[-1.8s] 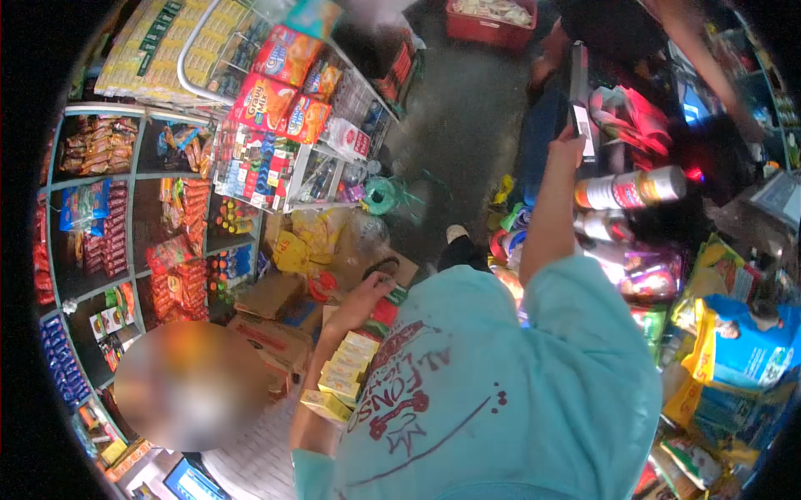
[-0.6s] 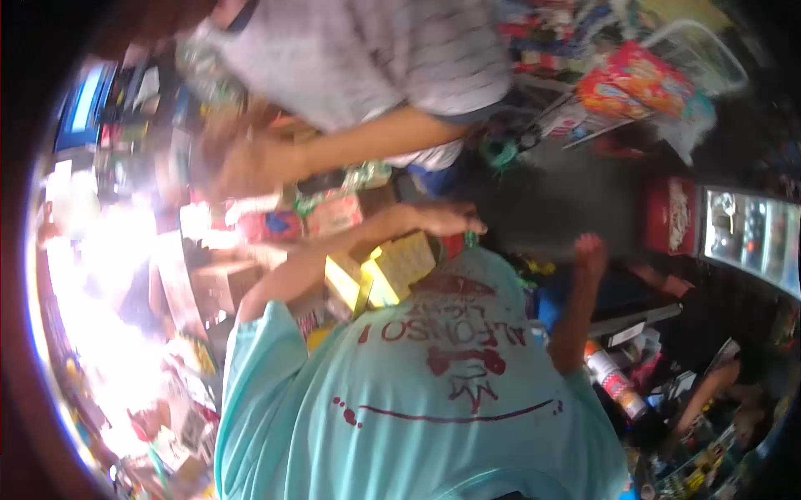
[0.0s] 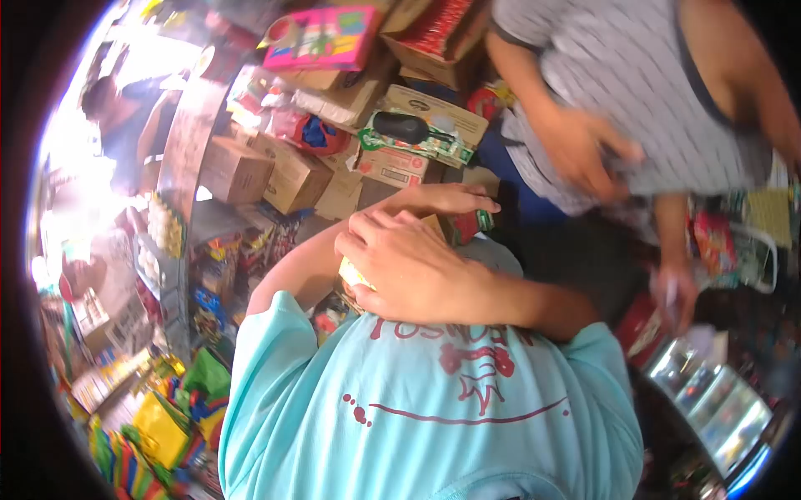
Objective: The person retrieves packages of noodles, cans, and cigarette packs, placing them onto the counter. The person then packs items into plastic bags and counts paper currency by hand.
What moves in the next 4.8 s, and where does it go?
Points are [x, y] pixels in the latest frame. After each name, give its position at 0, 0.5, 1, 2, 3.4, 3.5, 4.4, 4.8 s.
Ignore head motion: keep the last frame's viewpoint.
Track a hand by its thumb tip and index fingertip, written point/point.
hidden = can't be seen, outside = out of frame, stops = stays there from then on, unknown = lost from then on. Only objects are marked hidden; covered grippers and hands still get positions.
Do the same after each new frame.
stack of cigarette packs: [432, 230] [349, 228] [290, 217] [318, 116] [325, 200] [333, 209] [223, 195] [168, 158]
left hand: [448, 232]/[488, 210] [313, 237]/[329, 202] [262, 205]/[263, 191] [302, 94]/[314, 88] [359, 102]/[374, 109] [354, 103]/[369, 114] [222, 182]/[220, 169] [150, 162]/[167, 153]
right hand: [359, 286]/[350, 250] [332, 305]/[299, 246] [283, 283]/[263, 240] [245, 197]/[245, 170] [450, 129]/[459, 127] [438, 117]/[445, 113] [222, 251]/[222, 247] [153, 168]/[137, 161]

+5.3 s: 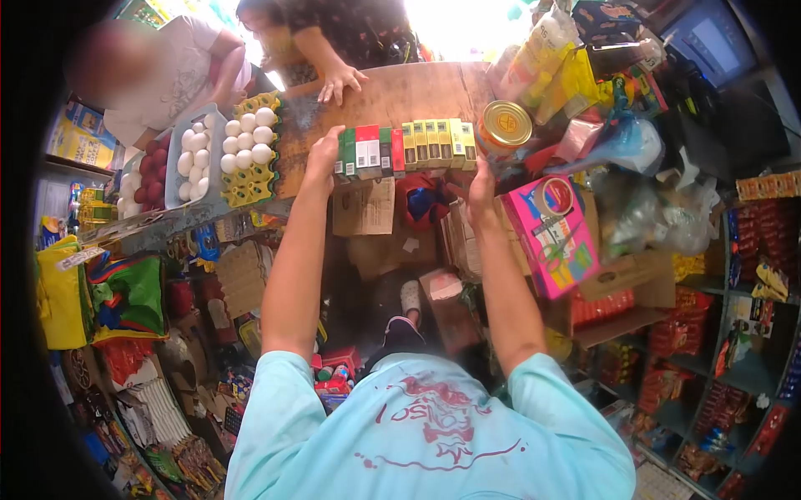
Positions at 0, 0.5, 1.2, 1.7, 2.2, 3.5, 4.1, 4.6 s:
left hand: [340, 127]/[350, 139] [326, 205]/[332, 201] [366, 320]/[362, 307] [345, 234]/[344, 233] [351, 218]/[348, 210] [375, 214]/[371, 209] [363, 235]/[366, 222] [362, 236]/[363, 226]
right hand: [480, 156]/[466, 148] [466, 231]/[459, 234] [437, 329]/[435, 334] [374, 239]/[373, 233] [360, 218]/[361, 214] [375, 202]/[376, 202] [374, 207]/[375, 199] [376, 218]/[372, 205]

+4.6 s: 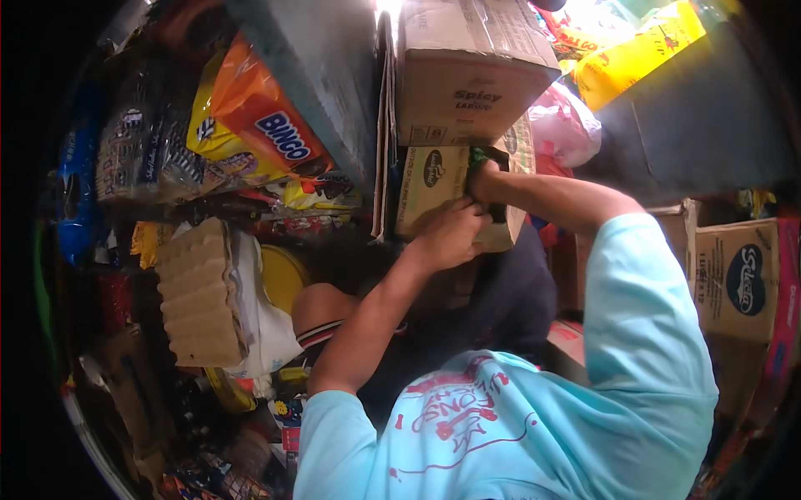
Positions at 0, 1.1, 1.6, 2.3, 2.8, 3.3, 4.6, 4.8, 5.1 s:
bunch of green noodle packs: [478, 159] [481, 166] [481, 169] [485, 178] [492, 185] [496, 177] [536, 157] [525, 147] [667, 145]
left hand: [480, 246]/[486, 224] [481, 245]/[484, 222] [482, 249]/[484, 226] [485, 245]/[486, 222] [482, 250]/[481, 228] [478, 253]/[479, 222] [513, 217]/[508, 207] [506, 216]/[501, 207] [481, 236]/[478, 232]
right hand: [484, 212]/[474, 188] [484, 195]/[467, 164] [484, 195]/[470, 167] [504, 209]/[479, 167] [515, 221]/[492, 164] [522, 219]/[509, 157] [532, 226]/[575, 159] [533, 222]/[567, 147] [663, 324]/[686, 115]

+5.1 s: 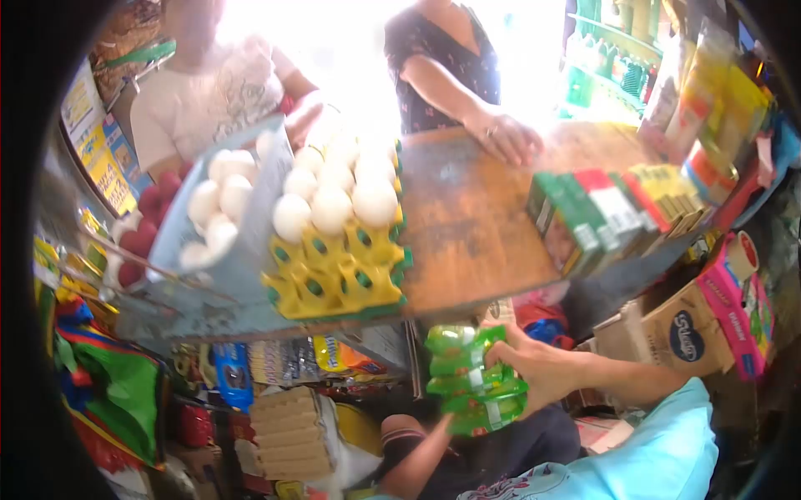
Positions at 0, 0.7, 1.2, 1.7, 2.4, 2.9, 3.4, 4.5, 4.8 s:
bunch of green noodle packs: [476, 377] [534, 449] [551, 415] [711, 337] hidden outside [714, 444] [641, 122] [652, 128]
left hand: [479, 384]/[479, 381] [476, 455]/[502, 429] [522, 394]/[539, 351] unknown
right hand: [512, 416]/[487, 363] [655, 420]/[557, 393] [678, 346]/[590, 298] unknown

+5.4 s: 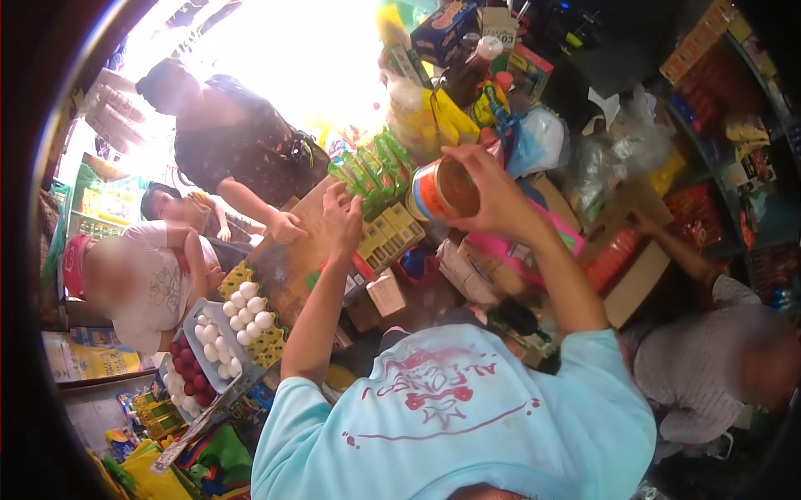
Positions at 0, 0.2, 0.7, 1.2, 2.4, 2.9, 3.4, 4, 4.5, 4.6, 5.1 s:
orange and blue can: [444, 190] [529, 172] [627, 121] [615, 84] [587, 225] [564, 223] [586, 194] [599, 63] [592, 62] [595, 63] [527, 256]
left hand: [356, 196]/[343, 183] [350, 193]/[336, 183] [377, 196]/[361, 178] [370, 196]/[351, 176] [587, 186]/[601, 196] [570, 193]/[572, 192] [586, 159]/[592, 162] [617, 78]/[585, 32] [602, 40]/[598, 58] [602, 39]/[601, 57] [534, 257]/[544, 233]
right hand: [456, 218]/[448, 150] [527, 218]/[561, 130] [609, 145]/[664, 110] [630, 116]/[628, 53] [602, 79]/[613, 66] [584, 63]/[602, 59] [584, 59]/[594, 53] [636, 69]/[610, 58] [621, 64]/[607, 69] [623, 64]/[612, 68] [577, 66]/[584, 58]

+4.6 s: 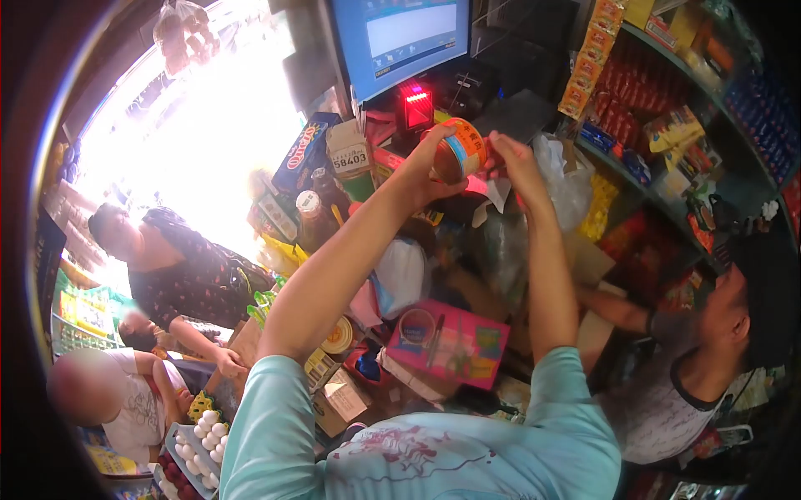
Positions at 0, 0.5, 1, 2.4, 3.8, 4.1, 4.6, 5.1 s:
orange and blue can: [458, 149] [404, 390] [336, 399] [311, 337] hidden hidden [322, 332] [322, 332]
single green noodle pack: hidden hidden hidden [255, 339] [206, 339] [290, 300] [452, 174] [399, 388]
left hand: [447, 123]/[462, 139] [390, 410]/[423, 366] [314, 421]/[335, 371] [331, 352]/[296, 333] [180, 348]/[179, 336] [236, 303]/[238, 291] [382, 272]/[394, 256] [396, 398]/[394, 372]
right hand: [489, 137]/[480, 147] [448, 154]/[460, 137] [504, 103]/[523, 101] [335, 370]/[335, 368] [257, 341]/[255, 314] [319, 288]/[314, 266] [466, 148]/[463, 155] [452, 164]/[470, 138]

